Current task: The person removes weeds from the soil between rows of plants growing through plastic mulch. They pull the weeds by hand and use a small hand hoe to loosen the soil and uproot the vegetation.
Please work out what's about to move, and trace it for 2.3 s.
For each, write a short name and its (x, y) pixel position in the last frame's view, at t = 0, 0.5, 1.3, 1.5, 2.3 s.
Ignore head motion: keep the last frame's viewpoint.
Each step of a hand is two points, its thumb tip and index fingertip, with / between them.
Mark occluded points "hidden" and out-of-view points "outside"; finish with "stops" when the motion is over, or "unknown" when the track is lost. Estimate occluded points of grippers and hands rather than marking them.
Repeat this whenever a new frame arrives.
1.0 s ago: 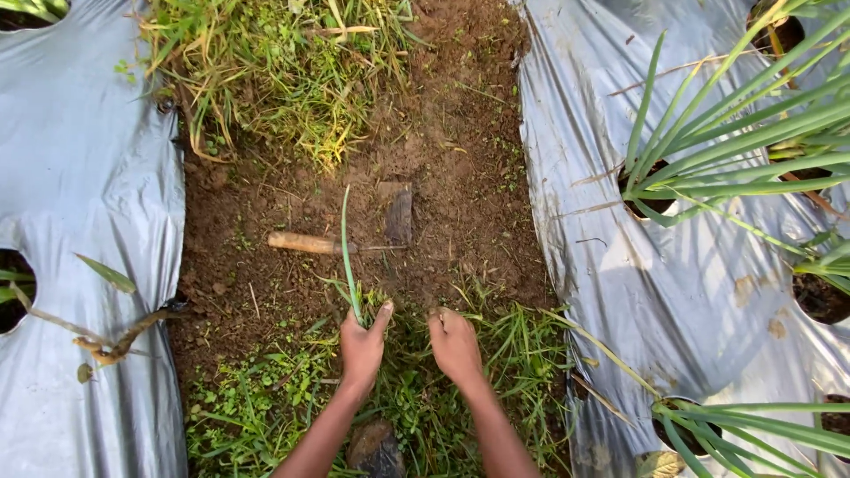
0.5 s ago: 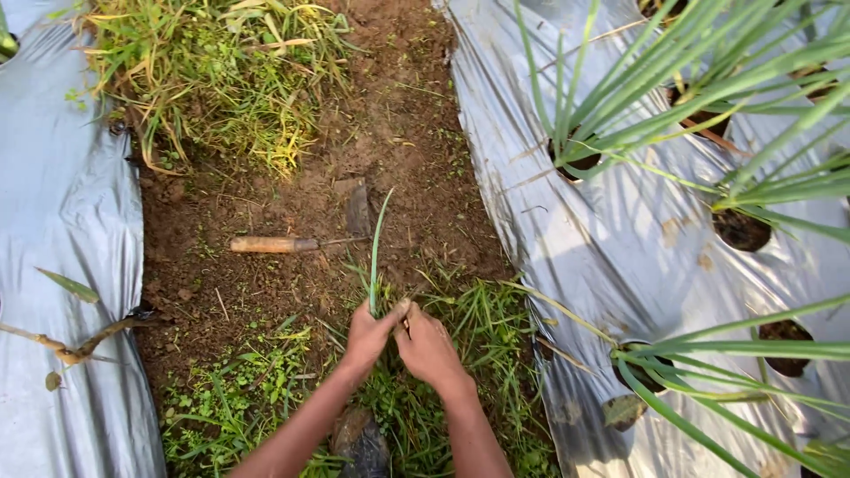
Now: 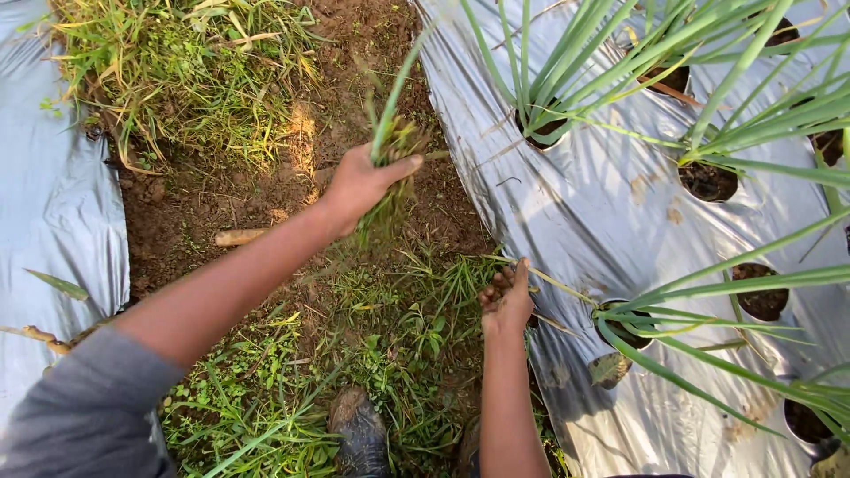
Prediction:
bunch of weeds with a long green leaf: (385, 157) (408, 235) (414, 241) (416, 251) (391, 265)
wilted yellow onion leaf: (551, 280) (545, 278) (457, 260) (451, 269) (419, 264)
left hand: (425, 163)/(391, 154) (437, 237)/(408, 231) (443, 243)/(440, 244) (444, 274)/(425, 250) (420, 270)/(387, 261)
right hand: (524, 262)/(505, 273) (587, 289)/(566, 294) (460, 253)/(447, 270) (479, 258)/(444, 269) (487, 251)/(471, 257)

